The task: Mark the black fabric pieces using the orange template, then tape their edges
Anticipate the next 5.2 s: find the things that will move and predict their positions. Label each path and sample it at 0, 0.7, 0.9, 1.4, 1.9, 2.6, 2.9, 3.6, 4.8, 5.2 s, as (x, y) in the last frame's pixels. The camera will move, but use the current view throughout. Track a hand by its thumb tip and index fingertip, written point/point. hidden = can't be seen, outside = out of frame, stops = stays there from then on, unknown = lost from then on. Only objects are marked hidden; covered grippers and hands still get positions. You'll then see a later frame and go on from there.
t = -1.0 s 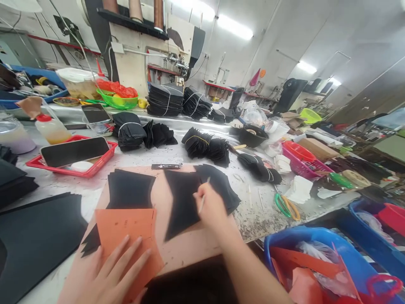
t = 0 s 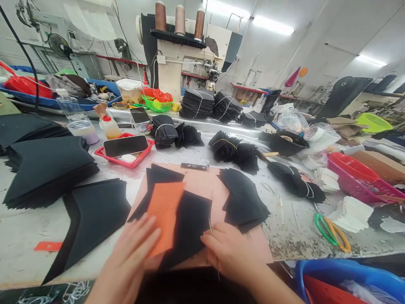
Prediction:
orange template: (161, 218) (197, 214) (198, 214) (198, 212) (196, 212) (197, 212) (196, 212) (196, 212) hidden (147, 213)
thin silver marking pen: (214, 249) (235, 266) (235, 266) (231, 214) (223, 207) (221, 192) (223, 200) (218, 231) (177, 207) (196, 222)
black fabric piece: (189, 226) hidden hidden hidden hidden hidden hidden hidden (246, 195) (246, 195)
black fabric piece: (152, 182) (152, 182) (152, 182) (152, 182) (152, 182) (152, 182) (152, 182) (152, 182) (156, 195) (175, 219)
left hand: (134, 257)/(155, 235) (207, 248)/(210, 237) (208, 246)/(212, 237) (210, 242)/(210, 236) (208, 244)/(210, 237) (209, 245)/(209, 238) (209, 246)/(209, 238) (208, 244)/(212, 234) unknown
right hand: (212, 244)/(201, 243) (222, 242)/(216, 247) (223, 242)/(217, 248) (222, 211)/(221, 221) (215, 206)/(216, 216) (213, 193)/(215, 201) (213, 201)/(214, 211) (216, 229)/(220, 241) (178, 210)/(172, 211) (197, 233)/(188, 237)

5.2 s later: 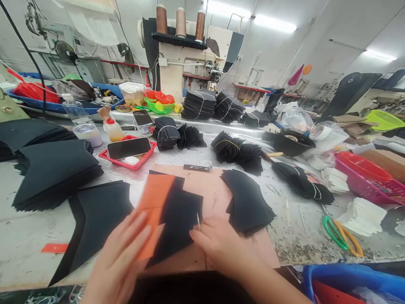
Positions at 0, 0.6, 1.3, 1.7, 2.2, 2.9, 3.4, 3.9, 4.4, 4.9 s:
orange template: (151, 215) (189, 218) (192, 219) (192, 219) (191, 219) (192, 219) (191, 218) (174, 235) (148, 206) (161, 196)
thin silver marking pen: (199, 225) (229, 272) (231, 255) (226, 221) (220, 216) (217, 224) (216, 193) (213, 192) (205, 207) (219, 222)
black fabric piece: (178, 221) (210, 226) hidden hidden hidden hidden hidden (203, 228) (177, 237) (190, 235)
left hand: (135, 254)/(149, 230) (200, 254)/(205, 235) (203, 254)/(206, 232) (205, 253)/(207, 232) (207, 253)/(207, 231) (205, 252)/(208, 232) (206, 252)/(207, 232) (178, 271)/(192, 246) (133, 224)/(142, 202) (169, 217)/(172, 203)
right hand: (201, 236)/(191, 240) (216, 254)/(212, 255) (225, 244)/(213, 245) (218, 217)/(217, 228) (210, 216)/(208, 223) (209, 227)/(209, 237) (209, 195)/(208, 201) (209, 189)/(202, 191) (203, 213)/(203, 215) (211, 218)/(220, 220)

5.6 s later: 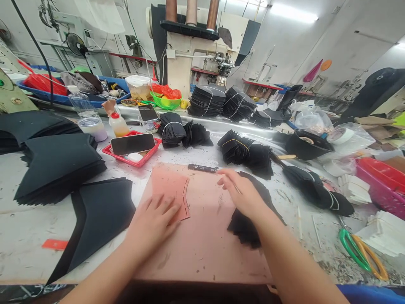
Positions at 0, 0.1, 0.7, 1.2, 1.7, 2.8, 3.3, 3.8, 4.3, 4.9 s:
orange template: (169, 194) (169, 194) (169, 195) (170, 195) (169, 195) (134, 264) (106, 211) (180, 229) stops
thin silver marking pen: (221, 176) (220, 204) (191, 195) (188, 181) (188, 179) (188, 178) (275, 187) (278, 223) (266, 223) (234, 219)
black fabric piece: hidden hidden hidden hidden hidden (172, 201) (253, 202) (251, 206) (258, 204) (258, 204)
black fabric piece: (101, 216) (101, 216) (101, 216) (101, 216) (101, 216) (101, 216) (103, 187) (157, 214) (198, 228) hidden
left hand: (177, 218)/(179, 205) (177, 217)/(179, 205) (178, 216)/(180, 205) (178, 217)/(181, 203) (179, 217)/(181, 205) outside/(135, 280) (110, 232)/(111, 233) (169, 263)/(188, 245) (193, 265)/(193, 236) (195, 262)/(194, 233)
right hand: (224, 177)/(216, 176) (210, 175)/(203, 180) (186, 196)/(188, 205) (182, 181)/(182, 189) (182, 180)/(183, 187) (177, 191)/(182, 186) (256, 185)/(273, 190) (266, 216)/(269, 218) (248, 226)/(249, 229) (227, 212)/(220, 224)

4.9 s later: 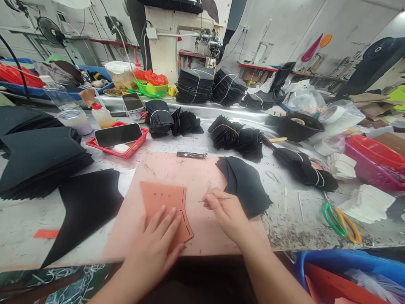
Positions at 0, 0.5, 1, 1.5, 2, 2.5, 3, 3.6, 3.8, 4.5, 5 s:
orange template: (165, 212) (164, 212) (164, 212) (165, 212) (165, 212) (164, 212) (162, 218) (245, 192) (255, 193) (270, 188) (214, 195)
thin silver marking pen: (214, 200) (194, 198) (189, 182) (191, 205) (191, 213) (194, 226) (197, 218) (266, 202) (285, 198) (310, 210) (254, 224)
black fabric piece: hidden hidden hidden hidden hidden hidden (183, 210) (223, 194) (243, 188) stops
stack of black fabric pieces: (87, 205) (87, 205) (87, 205) (87, 205) (87, 205) (87, 205) (87, 205) (88, 200) (84, 198) (142, 172) (141, 175)
left hand: (180, 242)/(180, 217) (179, 241)/(179, 218) (178, 241)/(179, 217) (178, 241)/(180, 217) (179, 240)/(180, 218) (178, 239)/(180, 217) (178, 244)/(174, 218) (91, 229)/(102, 213) (81, 220)/(99, 212) (149, 190)/(151, 183) (172, 261)/(175, 256)
right hand: (207, 194)/(202, 205) (185, 198)/(184, 207) (181, 182)/(182, 191) (182, 204)/(184, 216) (181, 211)/(185, 224) (184, 225)/(189, 238) (183, 212)/(195, 217) (252, 193)/(265, 195) (262, 196)/(275, 203) (282, 201)/(295, 211) (230, 202)/(233, 205)

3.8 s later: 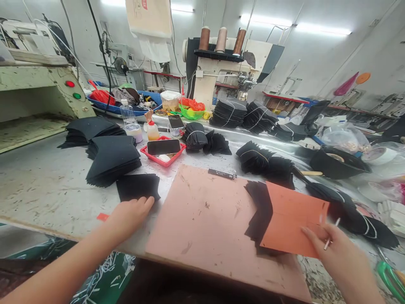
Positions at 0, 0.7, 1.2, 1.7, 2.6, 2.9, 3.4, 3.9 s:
orange template: (294, 221) (315, 219) (252, 213) (200, 218) (207, 215) stops
thin silver marking pen: (332, 234) (368, 251) (296, 253) (247, 254) (247, 255) (237, 223) (236, 220) (235, 231)
stack of black fabric pieces: (137, 191) (186, 178) stops
black fabric piece: hidden hidden (207, 220) (220, 222) hidden hidden hidden hidden
left hand: (135, 208)/(146, 205) (188, 195)/(190, 189) (214, 265)/(215, 261) (207, 254)/(221, 233) (214, 252)/(222, 228) stops
right hand: (302, 227)/(319, 237) (330, 235)/(347, 249) (269, 223)/(272, 228) (236, 245)/(235, 246) (242, 240)/(230, 236) (231, 217)/(225, 226) (227, 216)/(224, 225) (224, 229)/(224, 241)

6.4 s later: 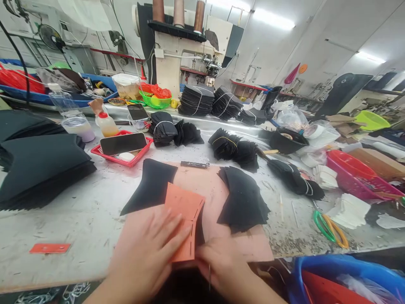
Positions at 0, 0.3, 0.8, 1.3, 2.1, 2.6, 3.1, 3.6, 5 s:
orange template: (180, 221) (184, 216) (186, 216) (186, 216) (186, 216) (187, 215) (186, 215) (144, 239) (187, 216)
thin silver marking pen: (209, 272) (224, 265) (217, 236) (211, 213) (211, 192) (213, 223) (214, 223) (198, 233) (263, 210)
black fabric piece: (199, 230) (205, 228) hidden hidden hidden hidden hidden (176, 227) (243, 196)
left hand: (161, 257)/(183, 233) (191, 251)/(197, 229) (193, 247)/(198, 230) (193, 247)/(198, 230) (196, 248)/(198, 232) (193, 248)/(198, 230) (194, 251)/(198, 232) (124, 265)/(134, 236) (192, 248)/(197, 232)
right hand: (204, 253)/(200, 258) (213, 248)/(208, 247) (221, 231)/(209, 226) (201, 211)/(203, 222) (203, 191)/(204, 200) (202, 221)/(204, 234) (205, 224)/(205, 238) (191, 248)/(190, 241) (260, 209)/(246, 196)

